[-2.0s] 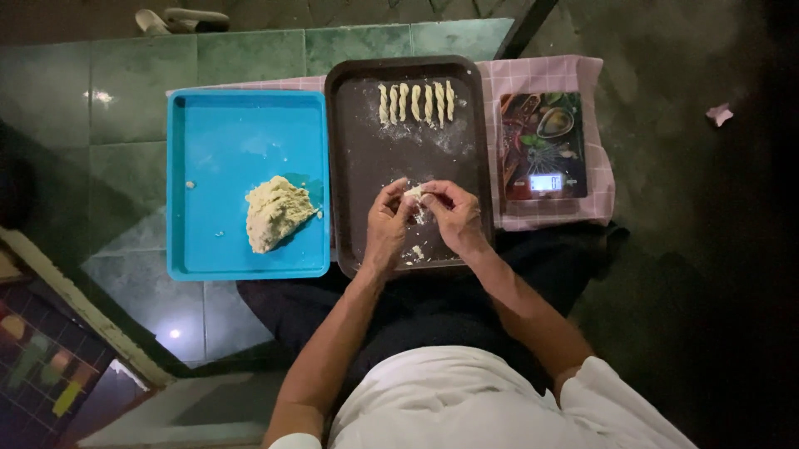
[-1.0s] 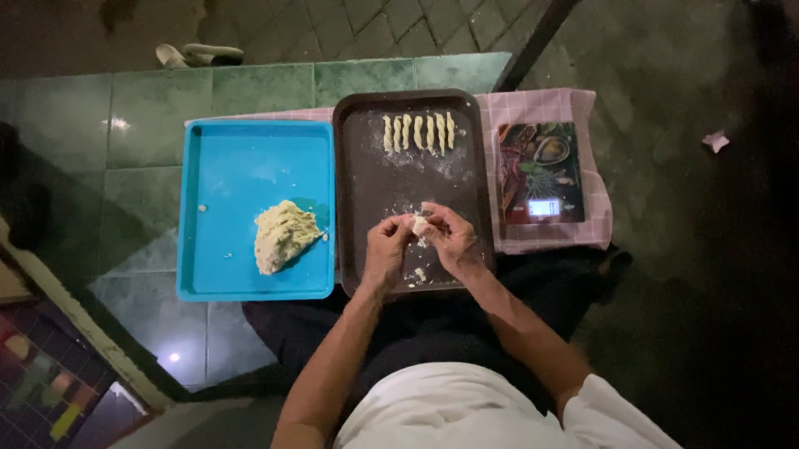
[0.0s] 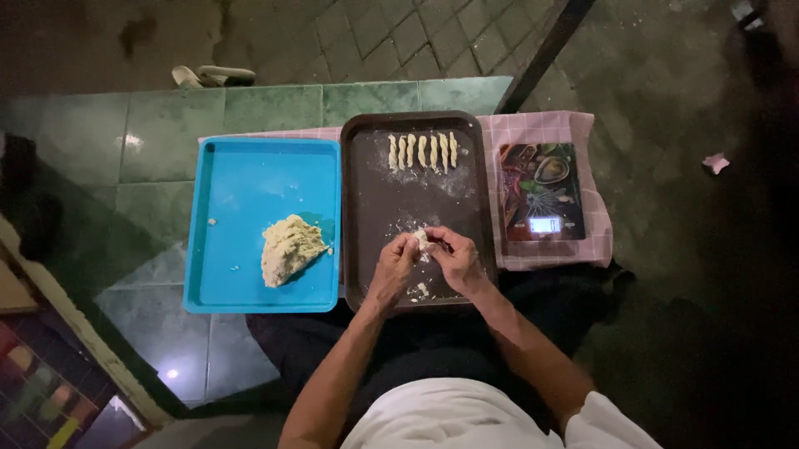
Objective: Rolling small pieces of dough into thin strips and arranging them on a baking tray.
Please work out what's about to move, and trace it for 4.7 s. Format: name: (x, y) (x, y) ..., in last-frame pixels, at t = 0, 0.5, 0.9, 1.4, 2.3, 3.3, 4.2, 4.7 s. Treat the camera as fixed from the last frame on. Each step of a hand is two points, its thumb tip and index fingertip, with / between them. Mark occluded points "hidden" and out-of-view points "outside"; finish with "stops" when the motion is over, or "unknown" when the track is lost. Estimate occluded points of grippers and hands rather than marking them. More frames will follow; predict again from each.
left hand: (416, 240)/(421, 256) (420, 239)/(419, 236) (415, 236)/(415, 229) (421, 239)/(411, 227) (414, 240)/(416, 240) (424, 245)/(424, 230) (426, 242)/(429, 244) (423, 238)/(428, 237)

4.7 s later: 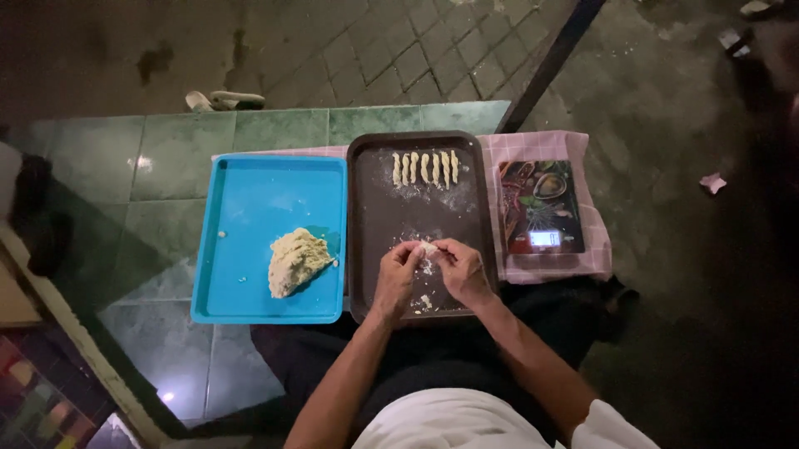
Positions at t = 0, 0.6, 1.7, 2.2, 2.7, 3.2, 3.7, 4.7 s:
small piece of dough: (428, 249) (424, 231) (422, 240) (423, 245) (422, 244) (418, 245) hidden hidden
left hand: (423, 250)/(428, 250) (426, 235)/(428, 231) (421, 237)/(418, 224) (416, 249)/(413, 237) (416, 249)/(421, 241) (414, 244)/(419, 247) (434, 252)/(440, 229) (357, 260)/(371, 200)
right hand: (431, 253)/(430, 249) (429, 234)/(425, 229) (418, 247)/(419, 244) (428, 242)/(427, 240) (428, 245)/(424, 242) (419, 250)/(422, 249) (447, 217)/(449, 190) (381, 311)/(400, 223)

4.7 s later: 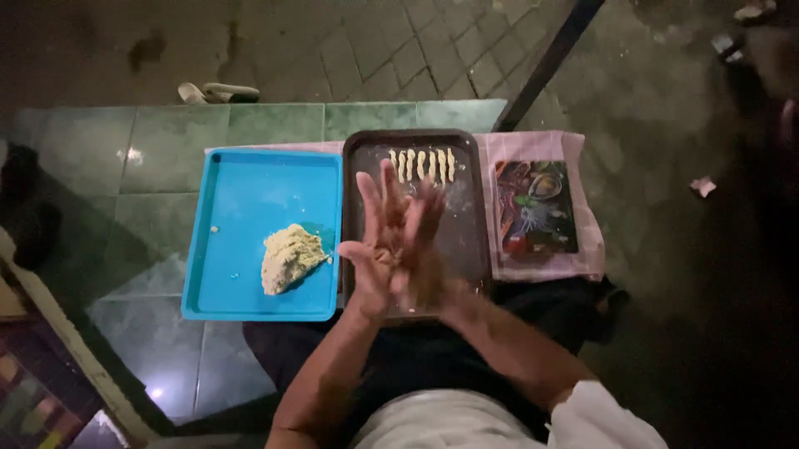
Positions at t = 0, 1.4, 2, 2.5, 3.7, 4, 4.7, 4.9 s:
left hand: (358, 242)/(373, 181) (425, 287)/(427, 274) (420, 249)/(417, 237) (409, 241)/(414, 238) (410, 282)/(412, 270) (426, 314)/(425, 304) (423, 307)/(425, 301) (420, 310)/(421, 303)
right hand: (382, 293)/(404, 204) (422, 230)/(426, 225) (417, 242)/(415, 236) (421, 235)/(415, 242) (425, 239)/(426, 233) (393, 243)/(391, 212) (382, 208)/(380, 174) (379, 194)/(377, 162)

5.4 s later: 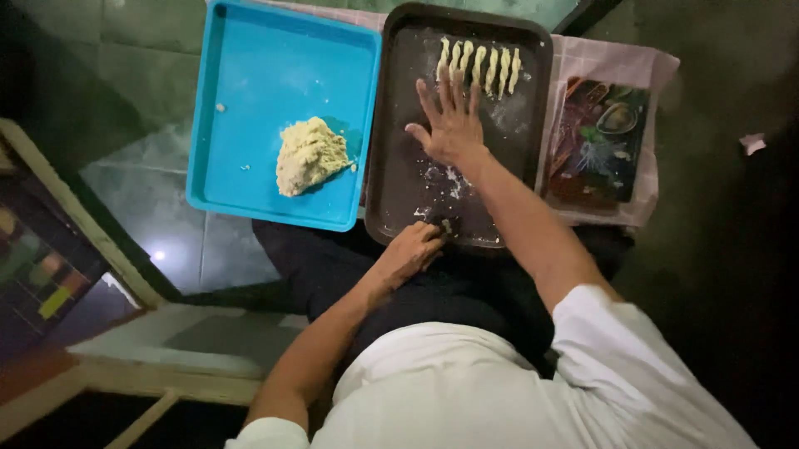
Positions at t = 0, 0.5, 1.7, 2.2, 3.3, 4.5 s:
right hand: (409, 129)/(423, 83) (408, 171)/(409, 128) (399, 199)/(394, 157) (398, 196)/(387, 152) (399, 175)/(403, 128) (426, 158)/(429, 129)

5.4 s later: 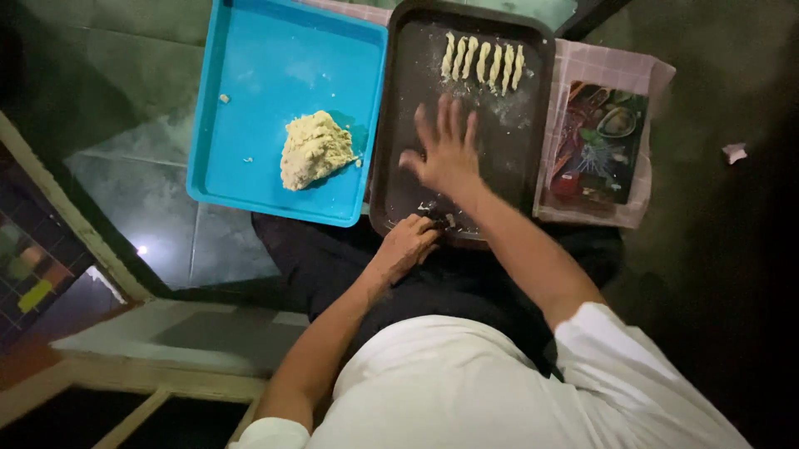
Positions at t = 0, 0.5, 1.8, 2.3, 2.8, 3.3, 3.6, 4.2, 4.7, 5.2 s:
small piece of dough: (441, 157) (445, 152) (464, 149) (439, 167) (444, 144) (460, 165) (445, 147) (444, 148) (462, 157) (447, 150)
right hand: (407, 154)/(425, 108) (429, 87)/(450, 47) (401, 117)/(423, 72) (420, 159)/(441, 123) (440, 83)/(457, 46) (398, 144)/(420, 98) (425, 83)/(441, 45) (439, 106)/(460, 68) (391, 143)/(398, 100) (409, 97)/(416, 56)

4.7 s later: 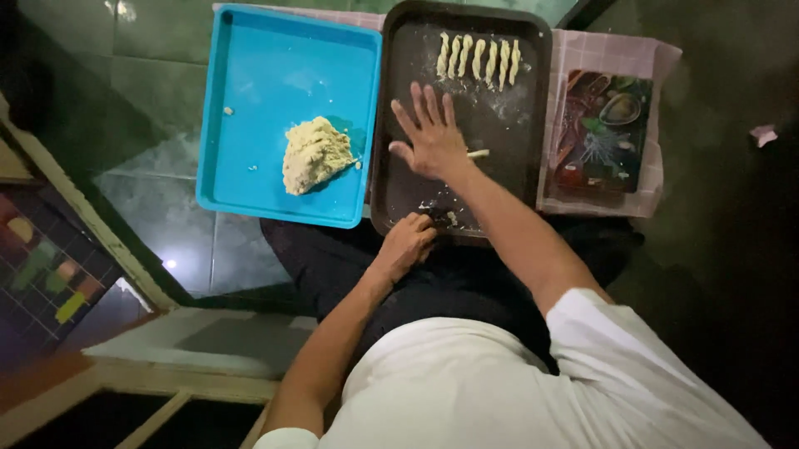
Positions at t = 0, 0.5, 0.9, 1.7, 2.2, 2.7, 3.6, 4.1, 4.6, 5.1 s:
small piece of dough: (464, 156) (449, 150) (446, 166) (450, 161) (451, 145) (464, 160) (455, 145) (451, 157) (453, 148) (469, 156)
right hand: (394, 147)/(398, 105) (409, 101)/(412, 61) (427, 146)/(441, 105) (431, 148)/(447, 109) (446, 94)/(458, 58) (389, 157)/(392, 113) (505, 64)/(498, 44) (441, 126)/(459, 89) (463, 87)/(488, 54) (399, 130)/(406, 91)

